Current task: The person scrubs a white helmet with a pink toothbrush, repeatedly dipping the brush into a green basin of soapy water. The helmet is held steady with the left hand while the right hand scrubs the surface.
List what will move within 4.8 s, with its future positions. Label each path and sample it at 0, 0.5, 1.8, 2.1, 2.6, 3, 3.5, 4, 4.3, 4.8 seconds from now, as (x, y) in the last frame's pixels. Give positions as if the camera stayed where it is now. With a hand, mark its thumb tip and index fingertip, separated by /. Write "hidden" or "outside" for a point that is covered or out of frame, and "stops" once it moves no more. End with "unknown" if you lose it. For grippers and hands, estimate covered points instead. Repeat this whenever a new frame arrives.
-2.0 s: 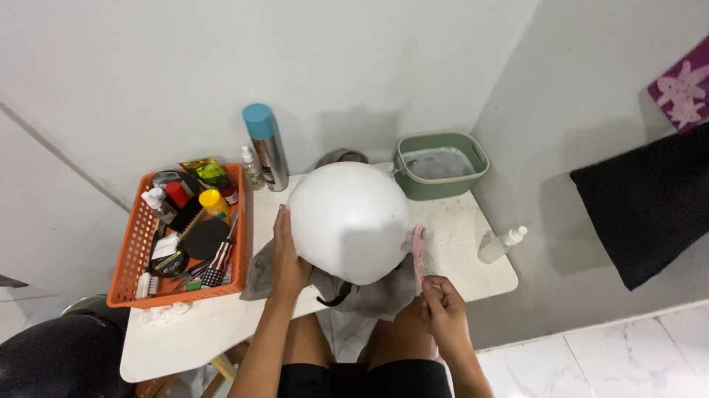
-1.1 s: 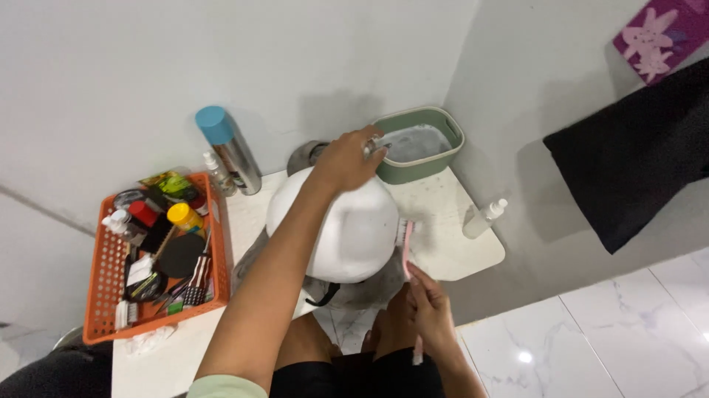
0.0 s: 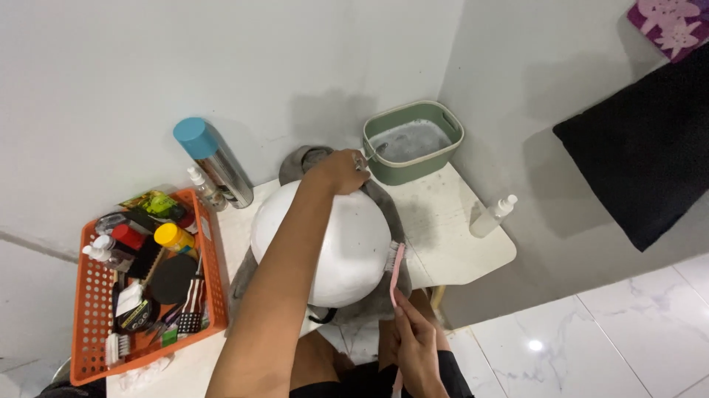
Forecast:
pink toothbrush: (395, 311) (397, 307) (382, 324) (393, 315) (389, 293) (407, 273) (409, 297) (404, 311) (393, 303) (394, 315)
left hand: (366, 174)/(364, 169) (374, 130)/(389, 139) (374, 175)/(375, 164) (375, 177)/(374, 165) (373, 174)/(373, 163) (372, 177)/(371, 164) (374, 179)/(373, 167) (368, 178)/(369, 171) stops
right hand: (400, 310)/(396, 289) (401, 302)/(397, 289) (382, 327)/(382, 304) (393, 311)/(393, 294) (392, 300)/(388, 276) (407, 276)/(403, 261) (406, 296)/(421, 329) (405, 309)/(393, 300) (394, 305)/(391, 324) (389, 319)/(384, 304)

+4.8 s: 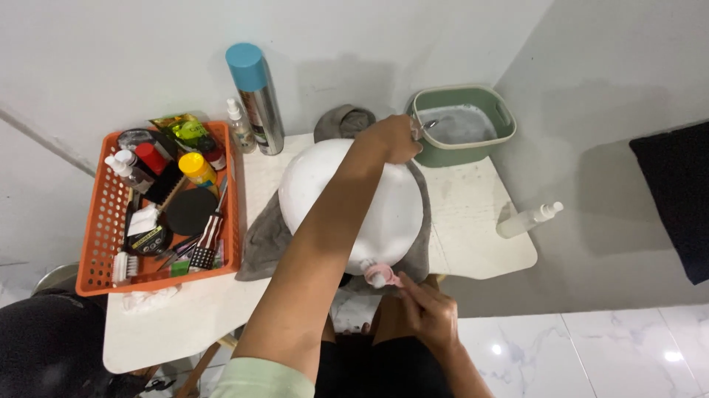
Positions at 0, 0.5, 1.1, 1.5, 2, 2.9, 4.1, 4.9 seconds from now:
pink toothbrush: (411, 289) (420, 294) (433, 288) (425, 273) (429, 252) (409, 279) (424, 259) (417, 242)
left hand: (414, 147)/(418, 139) (412, 148)/(418, 139) (410, 146)/(411, 139) (402, 136)/(407, 142) (422, 121)/(415, 119) (317, 121)/(324, 125) (387, 134)/(375, 132) (387, 137)/(369, 131)
right hand: (404, 291)/(403, 276) (409, 294)/(410, 280) (433, 290)/(433, 269) (427, 276)/(425, 257) (432, 250)/(420, 241) (393, 269)/(382, 266) (429, 258)/(420, 246) (424, 252)/(414, 234)

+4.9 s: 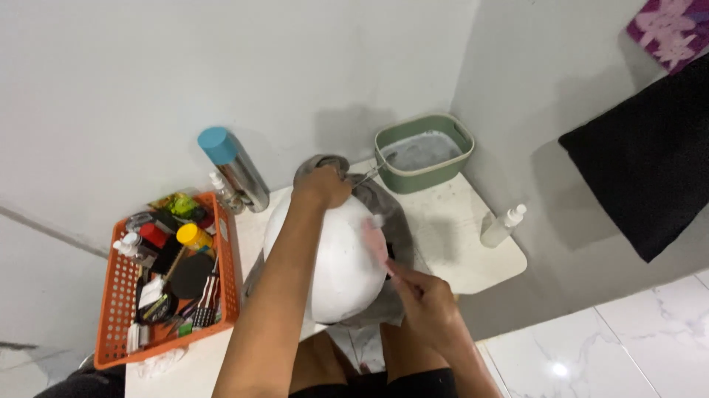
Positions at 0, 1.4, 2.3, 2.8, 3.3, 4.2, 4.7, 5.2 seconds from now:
pink toothbrush: (391, 271) (400, 255) (395, 257) (398, 276) (404, 300) (389, 259) (393, 247) (385, 260)
left hand: (349, 179)/(336, 176) (348, 180)/(336, 172) (345, 185)/(334, 179) (345, 186)/(343, 192) (345, 184)/(340, 182) (350, 183)/(334, 173) (349, 182)/(335, 175) (349, 183)/(336, 178)
right hand: (398, 279)/(389, 263) (400, 247)/(396, 245) (392, 254)/(387, 254) (400, 284)/(398, 264) (399, 295)/(397, 278) (378, 257)/(381, 253) (389, 247)/(385, 239) (382, 267)/(379, 255)

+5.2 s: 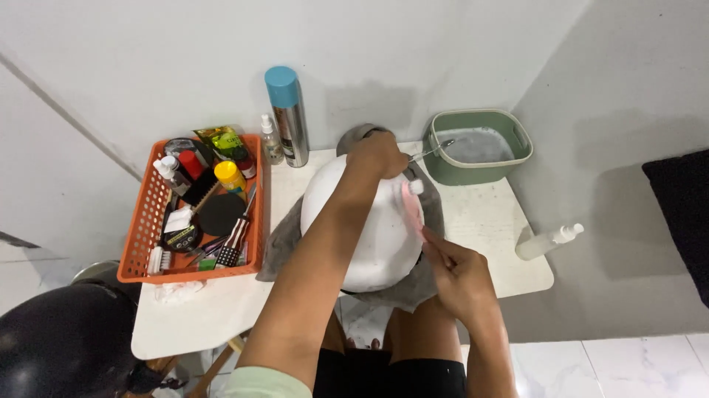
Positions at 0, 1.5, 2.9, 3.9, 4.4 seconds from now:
pink toothbrush: (430, 242) (442, 245) (441, 257) (424, 246) (445, 229)
right hand: (427, 248)/(422, 236) (442, 242)/(438, 231) (441, 259)/(436, 245) (427, 236)/(420, 237) (451, 230)/(444, 228)

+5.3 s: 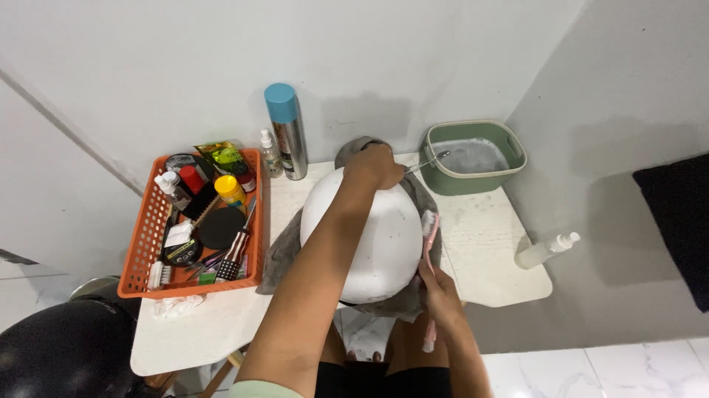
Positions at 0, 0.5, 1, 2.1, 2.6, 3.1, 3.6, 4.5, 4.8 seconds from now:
white helmet: (362, 234) (344, 238) (347, 242) (356, 238) stops
pink toothbrush: (429, 276) (403, 303) (406, 303) (498, 185) (481, 173) (492, 171) (500, 193) (430, 284) (428, 287)
left hand: (396, 169)/(388, 169) (412, 177)/(389, 170) (377, 171)/(353, 147) (403, 167)/(381, 160) (400, 167)/(383, 162) (397, 164)/(384, 162) (397, 164)/(385, 161) (394, 160)/(392, 160) (399, 162)/(393, 165)
right hand: (422, 260)/(407, 272) (402, 281)/(392, 291) (399, 287)/(391, 277) (492, 187)/(492, 175) (483, 169)/(484, 168) (501, 171)/(497, 166) (500, 193)/(500, 178) (429, 283)/(429, 265) (428, 290)/(427, 270)

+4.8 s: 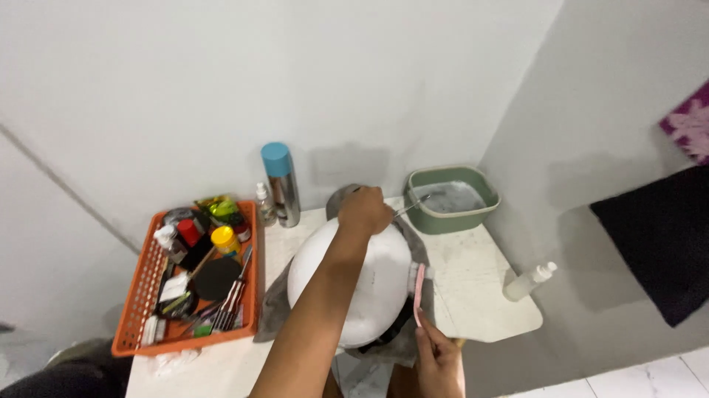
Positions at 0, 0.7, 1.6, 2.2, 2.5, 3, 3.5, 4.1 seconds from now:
pink toothbrush: (420, 328) (420, 335) (422, 329) (422, 318) (425, 318) (415, 323) (418, 323) (406, 358)
right hand: (419, 331)/(418, 311) (422, 340)/(416, 320) (423, 329)/(421, 310) (422, 310)/(420, 298) (424, 312)/(421, 298) (412, 330)/(409, 308) (417, 321)/(416, 348) (407, 355)/(407, 338)

